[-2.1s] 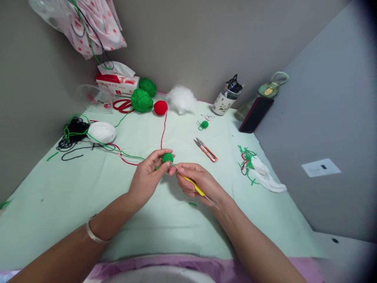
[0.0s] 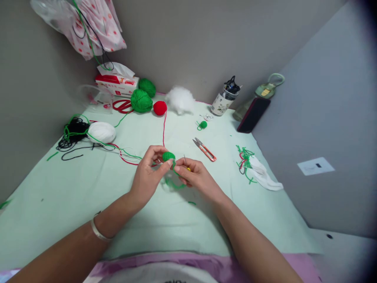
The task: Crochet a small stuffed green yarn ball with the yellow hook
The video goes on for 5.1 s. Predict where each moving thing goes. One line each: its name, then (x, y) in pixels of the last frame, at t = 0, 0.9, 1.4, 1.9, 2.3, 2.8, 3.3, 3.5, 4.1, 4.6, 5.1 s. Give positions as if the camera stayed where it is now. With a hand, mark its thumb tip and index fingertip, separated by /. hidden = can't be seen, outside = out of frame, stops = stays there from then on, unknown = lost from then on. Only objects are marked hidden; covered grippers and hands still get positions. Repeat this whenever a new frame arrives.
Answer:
small green crocheted ball: (168, 158) (171, 164) (170, 163) (167, 157) (165, 154) (169, 158) (167, 160) (164, 159) (165, 158) (127, 137) (119, 132)
yellow crochet hook: (189, 169) (190, 189) (192, 189) (194, 190) (204, 177) (191, 170) (198, 169) (204, 156) (204, 178) (207, 182) (209, 193)
green yarn strand: (173, 182) (179, 174) (140, 163) (177, 170) (174, 166) (175, 167) (179, 169) (177, 169) (173, 168) (164, 159) (156, 183)
left hand: (172, 160)/(168, 154) (177, 166)/(174, 162) (175, 163)/(172, 157) (172, 157)/(164, 154) (169, 157)/(170, 148) (173, 161)/(169, 154) (172, 157)/(166, 156) (167, 154)/(163, 154) (166, 153)/(171, 151) (131, 133)/(128, 132) (124, 129)/(120, 129)
right hand: (174, 166)/(173, 168) (185, 157)/(188, 172) (170, 171)/(178, 190) (186, 157)/(180, 173) (197, 150)/(193, 152) (184, 157)/(179, 154) (193, 151)/(181, 152) (197, 148)/(187, 154) (193, 150)/(181, 158) (193, 177)/(194, 184) (195, 199)/(190, 209)

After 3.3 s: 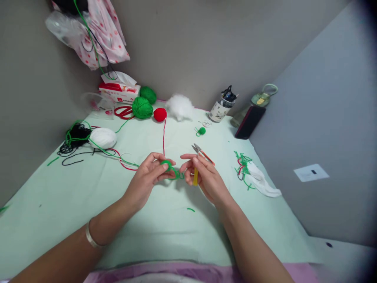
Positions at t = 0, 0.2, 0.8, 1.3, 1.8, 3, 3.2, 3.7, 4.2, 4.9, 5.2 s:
small green crocheted ball: (166, 166) (164, 165) (165, 164) (128, 143) (121, 138) (160, 162) (164, 166) (166, 168) (167, 171) (172, 175) (175, 183)
yellow crochet hook: (196, 175) (203, 162) (203, 184) (205, 188) (207, 199) (208, 180) (210, 164) (204, 163) (200, 164) (204, 163) (200, 165)
green yarn strand: (178, 175) (176, 175) (172, 174) (163, 165) (156, 189) (161, 197) (161, 198) (162, 197) (162, 197) (163, 198) (165, 205)
left hand: (171, 164)/(166, 162) (166, 161)/(163, 160) (166, 160)/(170, 158) (132, 140)/(129, 139) (125, 136)/(122, 135) (162, 157)/(163, 158) (166, 161)/(169, 164) (169, 164)/(172, 166) (171, 167)/(173, 169) (174, 170)/(177, 173) (180, 177)/(182, 182)
right hand: (192, 158)/(181, 158) (195, 155)/(186, 160) (191, 156)/(180, 164) (192, 183)/(193, 190) (193, 205)/(189, 215) (207, 154)/(190, 170) (225, 147)/(203, 155) (220, 150)/(202, 161) (214, 154)/(197, 163) (201, 164)/(199, 163) (198, 166)/(196, 166)

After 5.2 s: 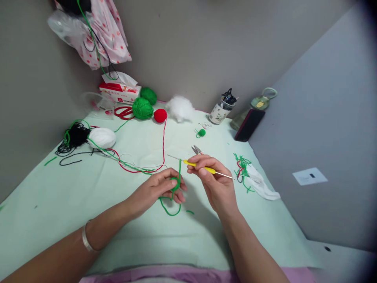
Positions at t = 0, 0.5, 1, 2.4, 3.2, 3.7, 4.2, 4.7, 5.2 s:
small green crocheted ball: (175, 185) (174, 184) (173, 182) (200, 170) (189, 171) (187, 168) (181, 165) (187, 180) (187, 179)
yellow crochet hook: (201, 167) (202, 166) (181, 179) (213, 164) (199, 165) (207, 164) (215, 161) (219, 167) (219, 169)
green yarn strand: (165, 208) (165, 208) (166, 207) (181, 152) (176, 160) (171, 151) (168, 148) (174, 153) (174, 153)
left hand: (181, 179)/(182, 184) (177, 176)/(181, 177) (174, 177)/(180, 164) (186, 162)/(185, 143) (188, 176)/(191, 146) (189, 173)/(174, 137) (185, 169)/(170, 137) (192, 185)/(179, 138) (190, 182)/(179, 139)
right hand: (199, 168)/(197, 168) (207, 163)/(194, 164) (173, 188)/(167, 173) (203, 165)/(204, 162) (196, 162)/(190, 160) (206, 166)/(201, 159) (219, 160)/(208, 155) (211, 165)/(198, 163) (204, 170)/(198, 165)

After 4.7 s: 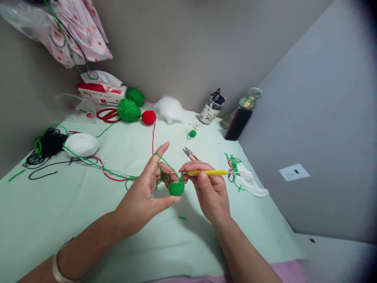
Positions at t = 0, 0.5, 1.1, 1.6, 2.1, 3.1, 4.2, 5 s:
small green crocheted ball: (176, 188) (176, 186) (177, 187) (194, 177) (187, 194) (178, 178) (176, 185) (174, 184)
yellow crochet hook: (208, 173) (208, 175) (209, 174) (212, 171) (204, 178) (204, 186) (211, 170) (211, 176)
green yarn strand: (161, 160) (161, 159) (161, 159) (158, 153) (139, 178) (162, 171) (162, 167) (161, 166)
left hand: (182, 193)/(166, 143) (179, 190)/(166, 143) (179, 192)/(164, 143) (158, 162)/(159, 148) (126, 143)/(127, 148) (182, 184)/(177, 159) (180, 191)/(179, 164) (179, 189)/(177, 162)
right hand: (200, 171)/(185, 170) (193, 176)/(186, 172) (194, 174)/(187, 172) (195, 171)/(193, 171) (190, 183)/(185, 185) (184, 179)/(179, 171) (196, 169)/(187, 169) (196, 174)/(186, 173)

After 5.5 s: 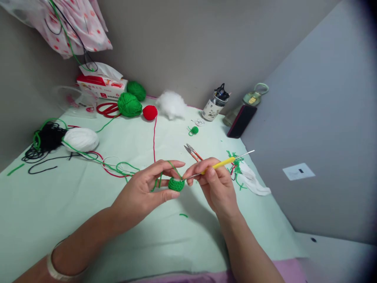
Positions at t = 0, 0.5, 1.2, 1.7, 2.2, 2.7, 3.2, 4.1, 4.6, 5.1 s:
small green crocheted ball: (176, 185) (174, 184) (175, 177) (177, 177) (171, 179) (166, 191) (166, 190) (167, 185) (175, 186) (174, 186)
yellow crochet hook: (219, 164) (222, 176) (206, 224) (199, 218) (222, 182) (215, 174) (214, 172) (213, 167) (215, 183) (211, 172)
green yarn strand: (169, 164) (170, 165) (161, 162) (163, 162) (166, 160) (171, 172) (172, 171) (172, 169) stops
left hand: (182, 190)/(183, 166) (178, 189)/(184, 167) (177, 178)/(174, 157) (179, 179)/(176, 157) (176, 183)/(179, 155) (167, 196)/(182, 175) (166, 181)/(186, 174) (168, 173)/(185, 170) (182, 194)/(185, 166) (182, 193)/(185, 166)
right hand: (209, 167)/(197, 174) (200, 179)/(189, 184) (187, 189)/(177, 188) (188, 189)/(174, 184) (200, 178)/(192, 176) (200, 176)/(193, 180) (200, 175)/(192, 179) (201, 169)/(194, 175) (191, 179)/(183, 178) (193, 174)/(185, 176)

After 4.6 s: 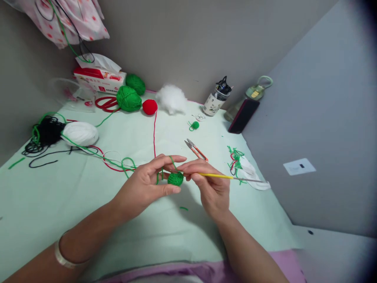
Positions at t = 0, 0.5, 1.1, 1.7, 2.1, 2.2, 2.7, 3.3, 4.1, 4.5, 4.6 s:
small green crocheted ball: (175, 179) (174, 180) (174, 180) (173, 183) (171, 181) (170, 181) (170, 176) (175, 172) (178, 170) (177, 174) (174, 179)
yellow crochet hook: (216, 176) (211, 166) (210, 166) (212, 163) (210, 167) (208, 169) (199, 189) (207, 207) (200, 212) (196, 213) (208, 205)
green yarn strand: (172, 160) (171, 160) (170, 159) (172, 161) (172, 162) (172, 162) (169, 160) (164, 156) (167, 156) (173, 162) (172, 162)
left hand: (182, 187)/(185, 160) (182, 186)/(185, 160) (182, 187)/(183, 155) (181, 190)/(185, 160) (176, 187)/(184, 161) (174, 186)/(184, 162) (175, 179)/(179, 159) (175, 168)/(176, 155) (177, 167)/(178, 151) (177, 168)/(183, 157) (177, 168)/(185, 157)
right hand: (191, 172)/(183, 171) (193, 168)/(185, 170) (193, 169)/(184, 169) (198, 168)/(188, 172) (193, 172)/(182, 176) (190, 173)/(181, 178) (183, 179)/(174, 180) (185, 182)/(175, 179) (182, 184)/(172, 177) (183, 182)/(171, 177) (186, 183)/(175, 177)

